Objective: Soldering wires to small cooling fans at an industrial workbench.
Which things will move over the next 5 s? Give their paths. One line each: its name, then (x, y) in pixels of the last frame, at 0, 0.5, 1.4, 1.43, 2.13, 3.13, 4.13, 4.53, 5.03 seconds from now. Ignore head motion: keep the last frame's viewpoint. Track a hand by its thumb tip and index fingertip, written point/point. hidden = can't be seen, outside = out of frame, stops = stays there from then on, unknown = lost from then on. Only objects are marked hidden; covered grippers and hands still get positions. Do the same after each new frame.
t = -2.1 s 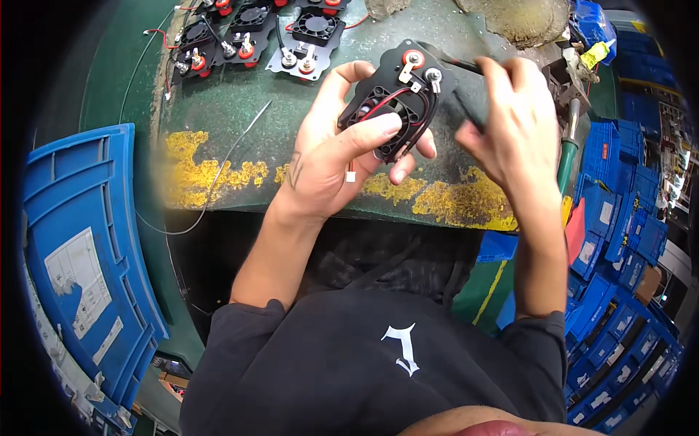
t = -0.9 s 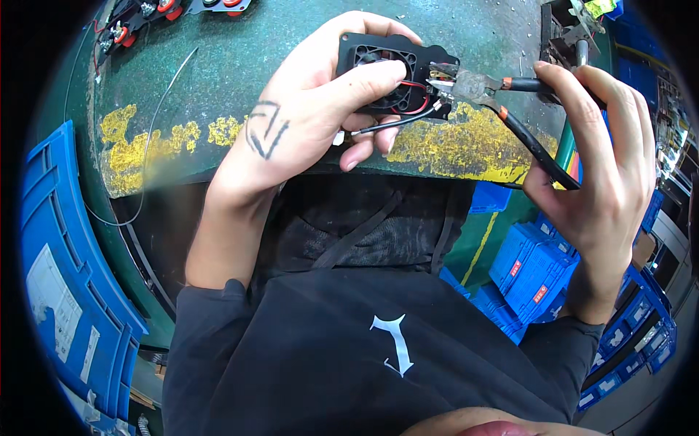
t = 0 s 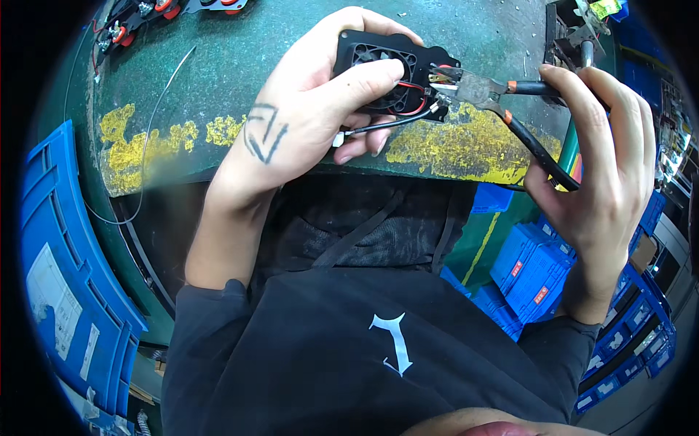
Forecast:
black cooling fan assembly with terminals: (398, 76) (394, 60) (376, 32) (375, 33) (384, 59) (402, 53) stops
black-handled cutting pliers: (506, 102) (537, 121) (466, 116) (466, 116) (456, 117) (453, 101) stops
green-handled soldering iron: (587, 60) (587, 60) (587, 60) (587, 60) (587, 60) (587, 60) (595, 125) (594, 152) (523, 135)
silver solder wire: (143, 163) (143, 163) (143, 163) (143, 163) (143, 163) (143, 163) (116, 232) (143, 188) (160, 181)
left hand: (404, 61)/(411, 45) (383, 45)/(401, 28) (358, 16)/outside (356, 16)/outside (356, 44)/(333, 37) (367, 54)/(330, 26) (247, 53)/(261, 24) (306, 75)/(333, 38) (322, 79)/(340, 43)
right hand: (570, 159)/(556, 74) (554, 170)/(577, 113) (567, 143)/(594, 132) (563, 141)/(589, 128) (477, 140)/(496, 124) (473, 149)/(480, 151) (579, 169)/(586, 151) (571, 216)/(593, 197) (542, 216)/(562, 183)

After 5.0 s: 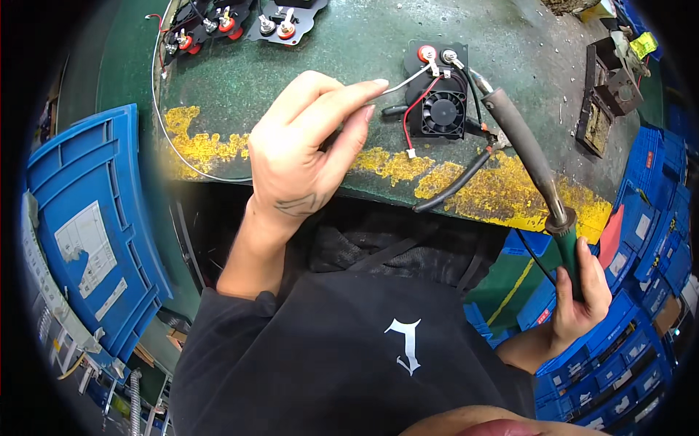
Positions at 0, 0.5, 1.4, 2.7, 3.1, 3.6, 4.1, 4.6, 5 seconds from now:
green-handled soldering iron: (544, 185) (572, 178) (587, 187) (590, 184) (591, 186) (594, 183) (567, 186) (543, 161) (545, 154)
silver solder wire: (218, 179) (244, 186) (280, 201) (287, 220) (289, 219) (275, 216) (232, 205) (228, 195) (231, 193)
left hand: (366, 115)/(381, 87) (421, 119)/(407, 99) (423, 161)/(456, 134) (427, 179)/(463, 128) (421, 181)/(461, 134) (429, 172)/(441, 145) (358, 123)/(371, 101) (371, 114)/(382, 96) (369, 115)/(382, 96)
right hand: (561, 266)/(583, 236) (571, 259)/(596, 234) (571, 260)/(594, 241) (567, 258)/(589, 241) (573, 255)/(598, 239) (574, 259)/(597, 241) (573, 261)/(597, 235) (581, 240)/(594, 204) (585, 233)/(596, 194)

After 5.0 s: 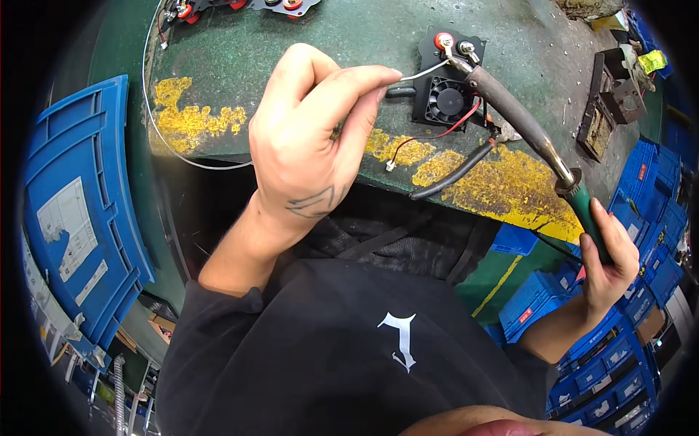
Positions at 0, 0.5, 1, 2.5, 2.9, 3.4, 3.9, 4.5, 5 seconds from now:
green-handled soldering iron: (548, 153) (545, 140) stops
left hand: (372, 95)/(389, 76) (373, 95)/(391, 75) (378, 94)/(393, 76) (379, 88)/(396, 72) (379, 85)/(396, 69) (374, 85)/(389, 66) (369, 77)/(369, 49) (368, 88)/(362, 63) (370, 86)/(364, 65)
right hand: (580, 235)/(595, 198) (584, 218)/(592, 182) (577, 205)/(584, 170) (578, 205)/(586, 170) (578, 205)/(585, 169) (579, 203)/(586, 169) (579, 205)/(587, 171) stops

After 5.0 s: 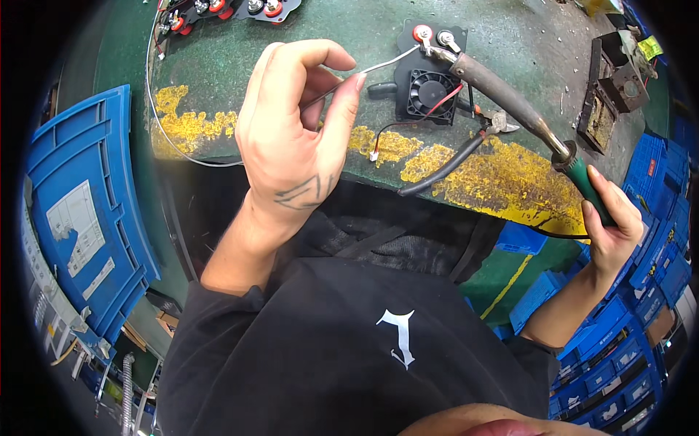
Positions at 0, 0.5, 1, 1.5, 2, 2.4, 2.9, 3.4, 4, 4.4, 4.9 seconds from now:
green-handled soldering iron: (541, 129) (536, 125) (539, 128) (539, 128) (539, 128) (538, 127) (552, 133) (546, 143) (547, 142) (546, 143) (563, 138)
left hand: (353, 84)/(343, 64) (356, 84)/(345, 66) (361, 86)/(352, 79) (362, 85)/(351, 80) (356, 84)/(342, 85) (346, 82)/(331, 80) (351, 87)/(364, 69) (372, 85)/(386, 72) (377, 78)/(390, 68) (375, 79)/(381, 70) (360, 98)/(354, 77)
right hand: (584, 202)/(592, 166) (583, 201)/(591, 164) (586, 204)/(593, 166) (586, 205)/(593, 166) (586, 205)/(593, 166) (585, 207)/(592, 169) (590, 217)/(600, 182) (584, 224)/(596, 187) (583, 221)/(595, 184) stops

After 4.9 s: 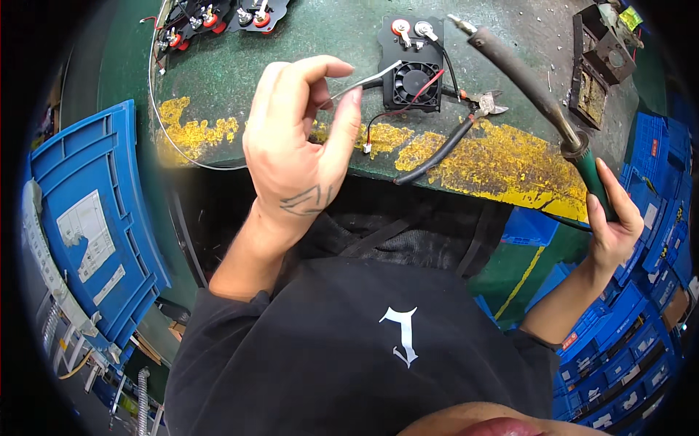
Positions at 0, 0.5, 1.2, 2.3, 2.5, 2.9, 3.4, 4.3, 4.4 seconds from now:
black cooling fan assembly with terminals: (413, 68) (413, 68) (419, 66) (348, 41) (282, 44) (189, 102) (176, 97) (174, 89) (174, 89)
green-handled soldering iron: (557, 118) (560, 103) (563, 103) (562, 104) (563, 103) (563, 107) (568, 109) (563, 101) (563, 102)
silver solder wire: (216, 168) (215, 171) (225, 167) (178, 176) (147, 162) (164, 113) (150, 112) (138, 116) (140, 122)
left hand: (349, 94)/(340, 75) (390, 127)/(355, 69) (392, 98)/(367, 69) (318, 76)/(306, 50) (249, 82)/(242, 55) (168, 130)/(171, 108) (158, 119)/(162, 107) (144, 126)/(134, 109) (139, 130)/(129, 111)
right hand: (588, 197)/(599, 161) (569, 178)/(587, 156) (569, 180)/(588, 157) (568, 177)/(585, 155) (569, 178)/(586, 156) (569, 177)/(585, 156) (572, 180)/(588, 158) (571, 173)/(586, 152) (571, 173)/(586, 150)

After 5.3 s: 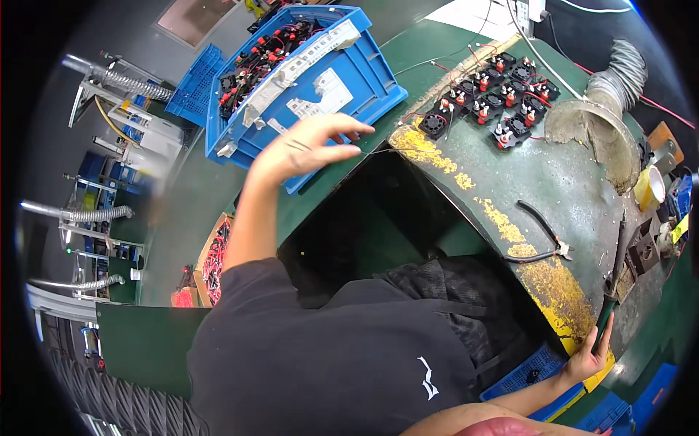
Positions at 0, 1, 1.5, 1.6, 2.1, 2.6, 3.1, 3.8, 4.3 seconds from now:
green-handled soldering iron: (615, 278) (616, 303) (612, 305) (611, 302) (611, 305) (612, 303) (610, 305) (612, 304) (593, 313)
black cooling fan assembly with terminals: hidden (245, 9) (456, 61) (477, 91) (521, 226) (537, 239) (535, 241) (525, 241) (526, 247)
left hand: (355, 150)/(368, 133) (249, 23)/(237, 1) (471, 84)/(493, 37) (489, 116)/(517, 75) (519, 204)/(560, 225) (539, 230)/(567, 244) (533, 255)/(571, 228) (520, 242)/(560, 215) (408, 141)/(416, 130)
right hand: (595, 329)/(608, 317) (594, 349)/(610, 338) (588, 350)/(605, 339) (586, 350)/(603, 340) (587, 352)/(605, 343) (588, 351)/(605, 342) (587, 351)/(604, 342) (590, 350)/(609, 341) (576, 363)/(596, 351)

